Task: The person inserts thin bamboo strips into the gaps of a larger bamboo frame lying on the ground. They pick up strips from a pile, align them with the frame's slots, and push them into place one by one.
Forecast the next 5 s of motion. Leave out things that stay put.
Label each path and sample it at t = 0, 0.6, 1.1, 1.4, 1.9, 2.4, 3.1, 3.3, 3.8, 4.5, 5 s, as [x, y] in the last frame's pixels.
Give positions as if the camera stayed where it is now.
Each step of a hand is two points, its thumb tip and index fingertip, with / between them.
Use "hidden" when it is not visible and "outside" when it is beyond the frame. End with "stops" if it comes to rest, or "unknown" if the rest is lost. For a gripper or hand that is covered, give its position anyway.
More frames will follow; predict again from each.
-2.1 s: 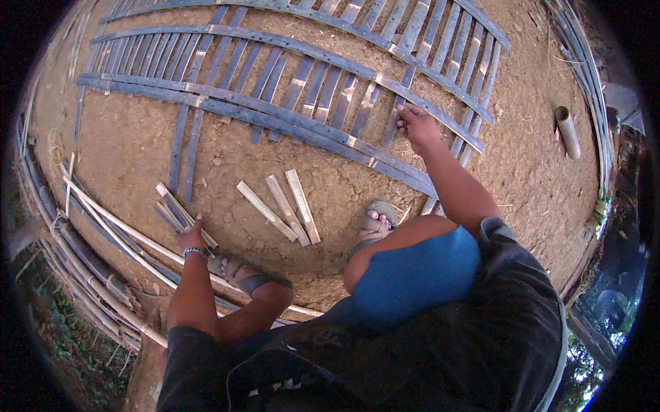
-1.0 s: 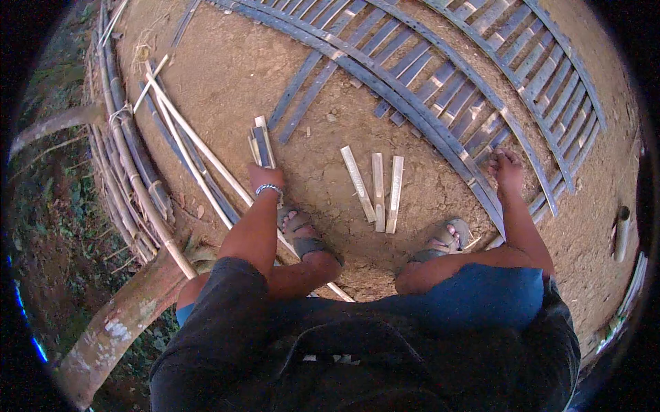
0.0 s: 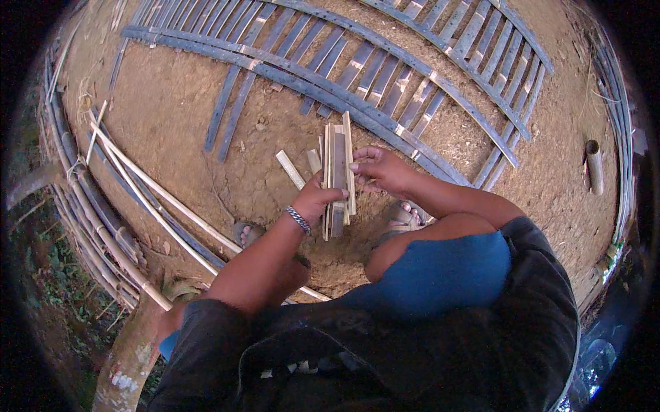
bundle of short bamboo strips: [335, 177] [333, 164] [322, 155] [331, 161] [336, 163] [351, 155] [353, 153] [347, 150] [334, 142] [340, 136] [347, 138]
blue-grey bamboo strip: [349, 163] [373, 147] [454, 142] [461, 117] [448, 121] [455, 119] stops
left hand: [343, 194]/[344, 174] [344, 179]/[344, 163] [334, 169]/[335, 153] [342, 177]/[341, 160] [347, 182]/[345, 162] [359, 174]/[363, 153] [367, 164]/[361, 140] [363, 159]/[354, 136] [358, 153]/[352, 132] [354, 149]/[355, 128] [369, 162]/[355, 132]
right hand: [351, 168]/[351, 161] [367, 156]/[367, 156] [444, 147]/[442, 150] [451, 121]/[450, 123] [436, 132]/[433, 133] [413, 127]/[416, 125] [367, 146]/[365, 143] [366, 145]/[368, 140] [371, 144]/[370, 139] [367, 135]/[364, 132] [359, 146]/[360, 138]

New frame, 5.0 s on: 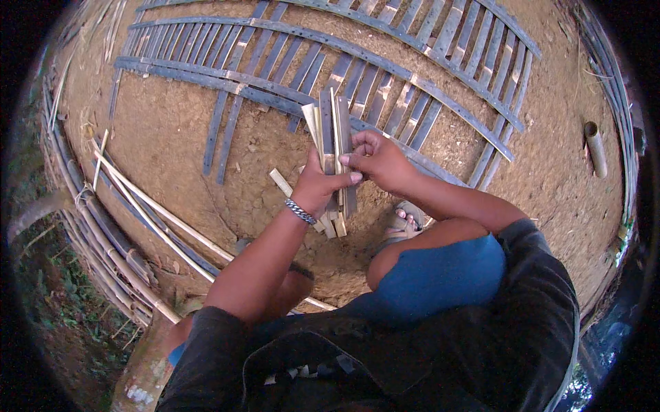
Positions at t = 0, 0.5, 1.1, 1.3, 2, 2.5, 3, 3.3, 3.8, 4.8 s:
bundle of short bamboo strips: [332, 152] [352, 173] [348, 190] [337, 186] [351, 170] [336, 181] [333, 178] hidden hidden hidden
dark bamboo strip with pale band: hidden [367, 168] [396, 131] [407, 129] [363, 193] [362, 212] stops
tan bamboo strip with pale band: hidden hidden hidden hidden hidden [343, 168] [354, 158] [392, 132] [410, 135] [381, 136]
left hand: [354, 174]/[340, 145] [352, 212]/[354, 174] [340, 227]/[351, 202] [336, 218]/[345, 197] [355, 201]/[346, 168] [324, 198]/[311, 184] [334, 201]/[310, 172] [333, 204]/[313, 174] [328, 203]/[316, 178] [329, 180]/[345, 176]
right hand: [344, 159]/[345, 151] [360, 132]/[363, 123] [408, 81]/[402, 82] [420, 82]/[415, 84] [355, 162]/[350, 154] [361, 185]/[358, 161] [362, 168]/[351, 160] [397, 151]/[393, 151] [414, 149]/[406, 151] [376, 170]/[369, 155]

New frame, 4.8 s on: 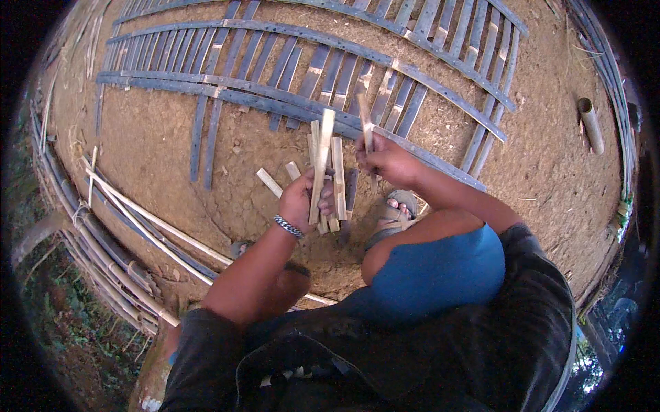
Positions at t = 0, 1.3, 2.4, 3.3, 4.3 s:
pale narrow bamboo strip: [322, 165] [337, 145] [334, 160] [384, 193] [434, 108]
tan bamboo strip with pale band: [366, 126] [364, 102] [371, 108] hidden [444, 113]
tan bamboo strip with knot: hidden [304, 168] [310, 145] [369, 170] [319, 133]
left hand: [314, 177]/[331, 171] [316, 186]/[344, 174] [324, 192]/[312, 164] [343, 201]/[343, 175] [320, 161]/[315, 165]
right hand: [363, 161]/[355, 147] [343, 126]/[344, 118] [350, 132]/[354, 129] [405, 205]/[395, 187] [433, 134]/[442, 133]

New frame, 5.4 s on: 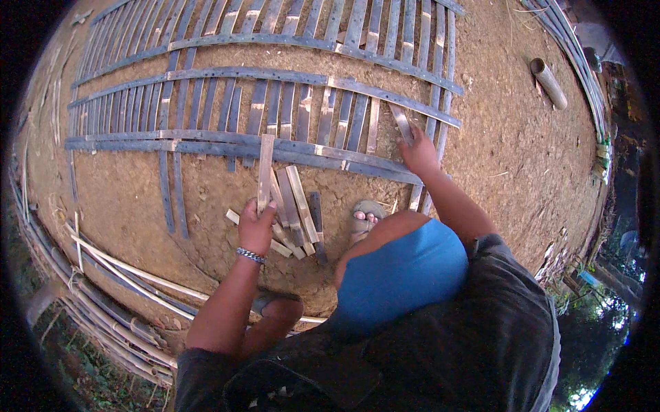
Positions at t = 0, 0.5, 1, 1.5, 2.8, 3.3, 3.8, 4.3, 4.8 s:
tan bamboo strip with pale band: [402, 126] [387, 130] stops
tan bamboo strip with knot: [265, 175] [270, 179] [302, 175] [349, 165] [406, 129] [406, 127] [399, 157] [346, 191] [411, 136]
left hand: [274, 204]/[272, 206] [278, 207]/[277, 205] [306, 203]/[314, 192] [345, 207]/[341, 198] [297, 204]/[294, 197] [296, 206]/[292, 198] [315, 210]/[308, 194] [313, 198]/[323, 186] [297, 199]/[291, 190]
right hand: [402, 143]/[414, 127] [391, 132]/[393, 131] [363, 149]/[368, 143] [352, 174]/[347, 170] [410, 133]/[420, 127] [402, 134]/[419, 121] [403, 161]/[402, 143] [371, 193]/[360, 167] [413, 156]/[423, 149]

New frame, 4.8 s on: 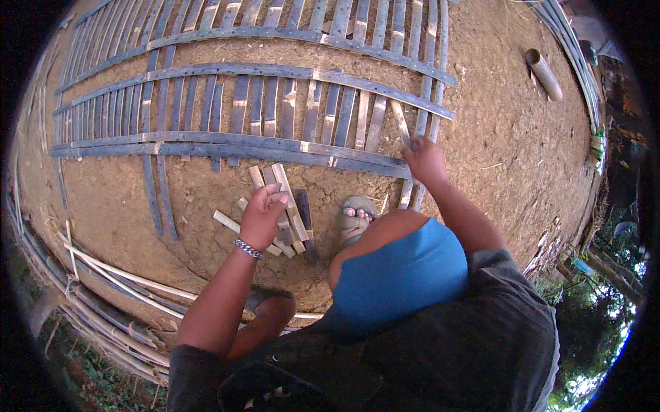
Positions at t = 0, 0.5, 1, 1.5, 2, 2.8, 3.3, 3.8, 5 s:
tan bamboo strip with knot: [402, 129] [398, 116] [391, 126] stops
grey-brown bamboo strip: [273, 185] [273, 185] [273, 185] [255, 218] [277, 240] [305, 146] [309, 160] [318, 156] [409, 116]
light brown bamboo strip with pale band: [257, 179] [257, 179] [257, 179] [260, 197] [280, 185] [325, 160] [355, 145] [297, 156] [278, 188]
left hand: [284, 198]/[279, 188] [268, 202]/[265, 194] [234, 226]/[222, 229] [289, 223]/[266, 211] [281, 253]/[274, 239] [311, 168]/[308, 162] [299, 171]/[299, 166] [307, 167]/[310, 163] [281, 186]/[284, 179]
right hand: [405, 149]/[415, 141] [389, 124]/[406, 117] [375, 146]/[382, 137] [296, 203]/[281, 195] [297, 229]/[284, 226] [324, 173]/[318, 167] [361, 162]/[351, 162] [317, 181]/[323, 171] [407, 131]/[417, 118]

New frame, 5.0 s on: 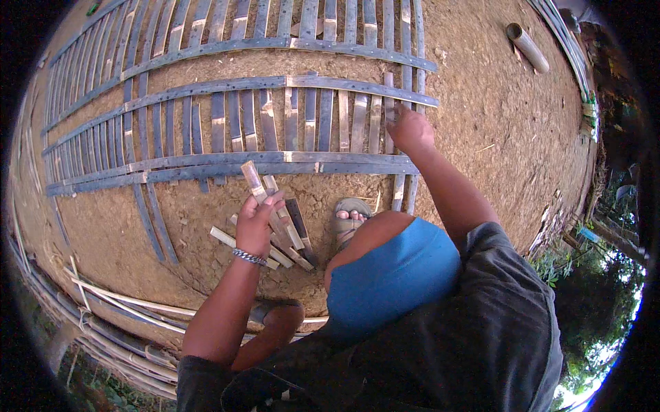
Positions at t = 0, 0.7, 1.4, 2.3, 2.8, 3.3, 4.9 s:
tan bamboo strip with knot: [375, 125] [375, 125] [375, 125] [384, 108] [394, 138] [294, 251] [305, 258]
light brown bamboo strip with pale band: [264, 204] [260, 205] [260, 212] [216, 219] [226, 242] [221, 241] [233, 235]
pale flat bamboo strip: [253, 238] [253, 238] [253, 238] [253, 238] [253, 238] [253, 238] [344, 161]
left hand: [270, 199]/[272, 191] [264, 202]/[266, 194] [265, 211]/[265, 200] [218, 219]/[217, 207] [246, 246]/[240, 253] [243, 247]/[229, 250] [244, 235]/[237, 228]
right hand: [392, 125]/[400, 110] [387, 133]/[404, 116] [377, 134]/[390, 117] [378, 107]/[394, 101] [395, 152]/[405, 148] [327, 250]/[303, 238] [349, 176]/[344, 164]

